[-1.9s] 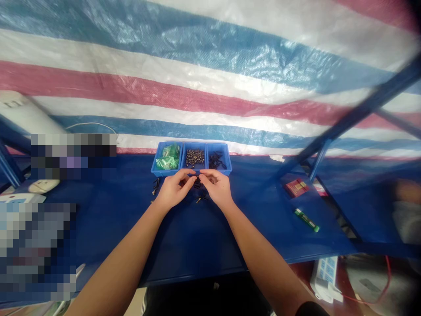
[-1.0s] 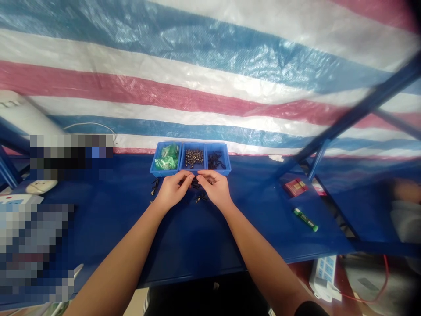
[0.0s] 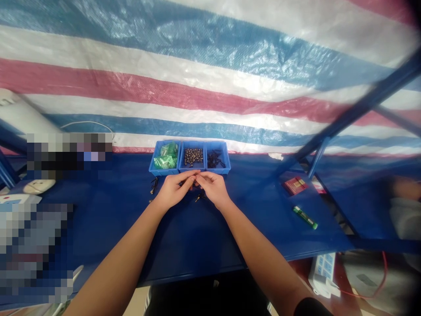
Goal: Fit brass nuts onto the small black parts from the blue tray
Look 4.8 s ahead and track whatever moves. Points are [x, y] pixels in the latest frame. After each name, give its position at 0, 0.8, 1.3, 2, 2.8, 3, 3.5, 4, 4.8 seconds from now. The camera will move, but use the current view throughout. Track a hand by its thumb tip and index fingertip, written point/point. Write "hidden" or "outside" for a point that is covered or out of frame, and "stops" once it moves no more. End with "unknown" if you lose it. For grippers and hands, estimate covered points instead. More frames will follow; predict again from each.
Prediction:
small black plastic part: [197, 174] [205, 169] hidden hidden hidden hidden hidden hidden hidden
small black plastic part: hidden hidden hidden hidden [204, 179] [200, 178] [197, 176] stops
left hand: [194, 180]/[198, 173] [191, 179]/[194, 175] [191, 178]/[193, 176] [192, 178]/[193, 177] [194, 182]/[195, 179] [199, 188]/[198, 181] [196, 182]/[197, 179] stops
right hand: [196, 177]/[193, 178] [214, 163]/[208, 166] [236, 159]/[221, 156] [225, 178]/[223, 179] [206, 181]/[206, 181] [201, 178]/[201, 175] [200, 176]/[199, 173] stops

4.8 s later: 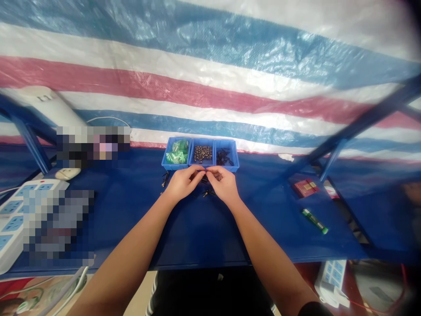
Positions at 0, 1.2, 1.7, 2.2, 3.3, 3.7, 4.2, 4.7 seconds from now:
small black plastic part: [206, 170] [206, 170] [206, 170] [205, 170] [205, 170] [204, 170] [225, 161] hidden
right hand: [210, 173]/[206, 170] [206, 171]/[205, 172] [209, 169]/[208, 170] [208, 171]/[206, 170] [209, 171]/[205, 175] [208, 172]/[206, 170] [228, 162]/[225, 162] [227, 171]/[225, 173]

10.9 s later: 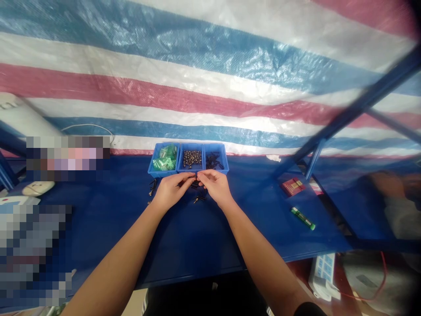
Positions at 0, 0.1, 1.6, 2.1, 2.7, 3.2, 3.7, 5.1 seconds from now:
left hand: [193, 181]/[195, 176] [193, 181]/[195, 176] [193, 191]/[196, 192] [194, 180]/[195, 180] [188, 186]/[188, 184] [187, 179]/[187, 178] [191, 178]/[191, 174] [192, 179]/[192, 176]
right hand: [198, 174]/[198, 175] [198, 174]/[198, 175] [217, 191]/[210, 200] [200, 174]/[194, 177] [199, 184]/[194, 183] [199, 181]/[194, 178] [194, 178]/[191, 176] [197, 177]/[195, 174]

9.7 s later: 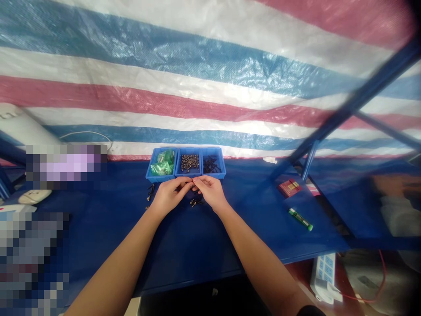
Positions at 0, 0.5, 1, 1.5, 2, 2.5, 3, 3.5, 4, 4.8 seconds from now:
right hand: [193, 179]/[193, 182] [195, 179]/[194, 181] [200, 176]/[198, 176] [198, 178]/[197, 178] [199, 178]/[197, 178] [196, 179]/[193, 179] [192, 180]/[191, 182] [193, 180]/[193, 181] [193, 181]/[192, 178] [204, 173]/[204, 168]

